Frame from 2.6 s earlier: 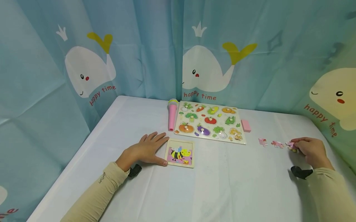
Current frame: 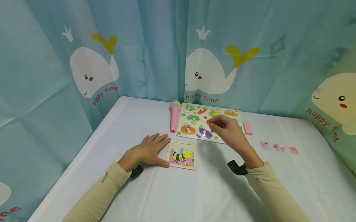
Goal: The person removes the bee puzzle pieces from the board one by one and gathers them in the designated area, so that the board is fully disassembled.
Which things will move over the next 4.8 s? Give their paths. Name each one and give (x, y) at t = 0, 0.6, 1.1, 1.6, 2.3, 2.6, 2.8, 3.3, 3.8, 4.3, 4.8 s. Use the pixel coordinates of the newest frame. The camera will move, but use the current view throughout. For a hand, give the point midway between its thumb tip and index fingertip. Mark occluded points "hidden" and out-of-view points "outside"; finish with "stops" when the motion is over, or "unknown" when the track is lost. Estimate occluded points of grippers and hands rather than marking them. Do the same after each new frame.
right hand: (216, 124) (196, 132) (187, 143) (186, 148) (184, 150) stops

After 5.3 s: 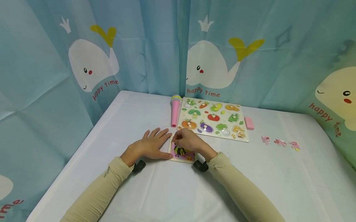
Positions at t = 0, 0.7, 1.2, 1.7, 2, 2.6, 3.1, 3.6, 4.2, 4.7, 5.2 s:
pink jigsaw piece with bee tail: (177, 149) (178, 147) (184, 144) (193, 140) (203, 137) (221, 135) (234, 136) (247, 139) (262, 142) (268, 146) (271, 149)
right hand: (181, 143) (182, 140) (192, 140) (202, 138) (212, 136) (229, 133) (244, 133) (258, 136) (272, 139) (278, 144) (282, 147)

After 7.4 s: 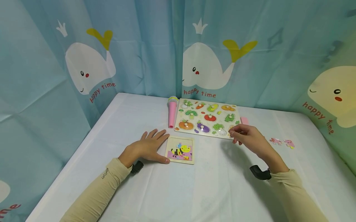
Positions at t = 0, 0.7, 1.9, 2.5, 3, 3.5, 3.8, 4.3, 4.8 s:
right hand: (237, 133) (212, 135) (186, 143) stops

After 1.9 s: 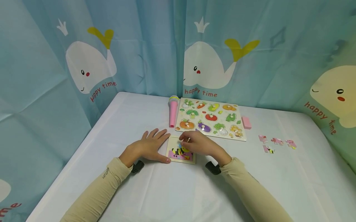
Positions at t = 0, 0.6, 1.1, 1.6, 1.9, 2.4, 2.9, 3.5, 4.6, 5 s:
jigsaw piece with blue wing and bee stripes: (180, 149) (180, 149) (180, 149) (181, 148) (180, 148) (180, 148) (180, 147) (188, 146) (211, 142) (220, 141)
right hand: (187, 143) (188, 143) (188, 143) (188, 143) (188, 142) (187, 142) (188, 141) (197, 140) (217, 136) (227, 135)

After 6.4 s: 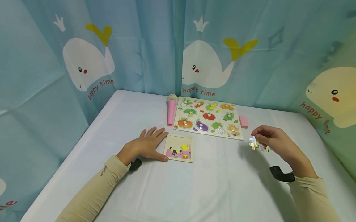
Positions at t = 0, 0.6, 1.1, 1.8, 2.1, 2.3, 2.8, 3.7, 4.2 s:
jigsaw piece with blue wing and bee stripes: (254, 142) (269, 143) (276, 147) stops
right hand: (261, 137) (277, 136) (283, 141) (286, 143) (283, 143) (283, 143) (282, 136) (247, 131) (229, 133)

